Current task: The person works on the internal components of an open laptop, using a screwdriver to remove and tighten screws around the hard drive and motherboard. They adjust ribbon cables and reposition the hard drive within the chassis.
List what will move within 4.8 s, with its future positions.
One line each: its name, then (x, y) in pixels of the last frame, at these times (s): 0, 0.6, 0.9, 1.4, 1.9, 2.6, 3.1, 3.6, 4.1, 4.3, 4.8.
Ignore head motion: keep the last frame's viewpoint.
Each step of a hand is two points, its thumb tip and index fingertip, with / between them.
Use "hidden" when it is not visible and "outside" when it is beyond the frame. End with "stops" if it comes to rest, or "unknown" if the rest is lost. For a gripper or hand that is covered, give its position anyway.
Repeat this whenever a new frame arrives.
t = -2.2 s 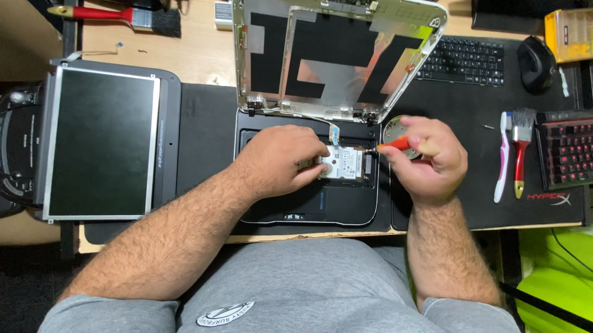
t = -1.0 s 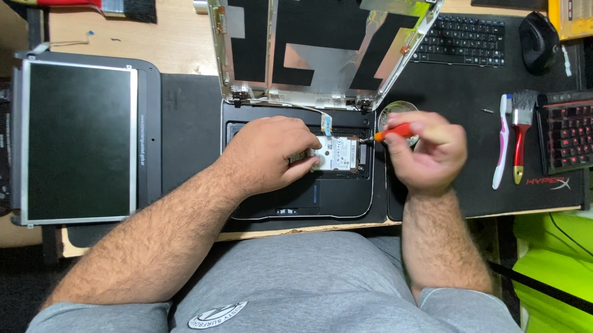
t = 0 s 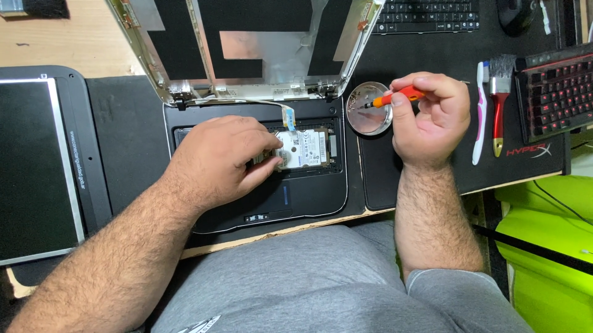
orange-handled screwdriver: (395, 97) (389, 97) (404, 99) (346, 125) (324, 112) (323, 115) (324, 116) (317, 122) (312, 129) (318, 129) (368, 164)
left hand: (279, 161)/(278, 148) (279, 159)/(277, 147) (280, 158)/(279, 148) (281, 149)/(283, 128) (275, 140)/(278, 126) (274, 141)/(276, 136) (273, 138)/(276, 138) (273, 140)/(275, 140) (273, 140)/(274, 139) (277, 148)/(275, 138) (286, 163)/(282, 147)
right hand: (397, 90)/(419, 83) (390, 90)/(411, 82) (406, 88)/(431, 80) (364, 118)/(395, 101) (341, 100)/(368, 82) (337, 105)/(363, 86) (337, 107)/(366, 88) (327, 119)/(358, 95) (314, 135)/(350, 102) (323, 134)/(362, 104) (371, 166)/(400, 153)

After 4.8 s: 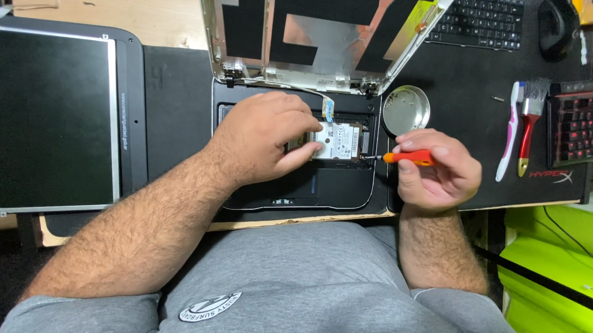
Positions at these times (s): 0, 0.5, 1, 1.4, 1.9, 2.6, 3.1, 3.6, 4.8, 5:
orange-handled screwdriver: (400, 157) (390, 157) (383, 157) (382, 160) (383, 159) stops
right hand: (401, 160)/(436, 148) (387, 159)/(408, 149) (381, 171)/(400, 154) (384, 171)/(396, 158) (382, 170)/(406, 161) (386, 170)/(407, 172) (391, 159)/(408, 155) (389, 169)/(408, 157) (379, 155)/(403, 151) (372, 154)/(399, 158)

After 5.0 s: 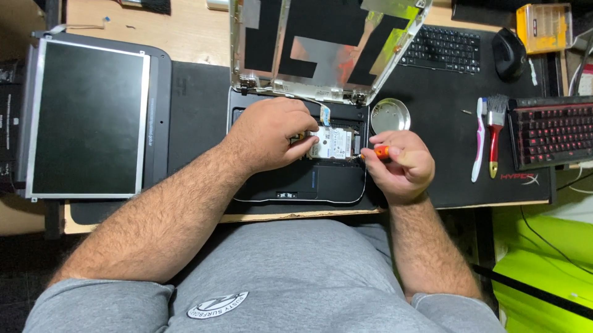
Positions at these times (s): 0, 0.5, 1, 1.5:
orange-handled screwdriver: (378, 153) (377, 152) (379, 155) (453, 93)
right hand: (365, 149)/(388, 150) (369, 153)/(395, 144) (370, 156)/(394, 152) (454, 88)/(493, 82)

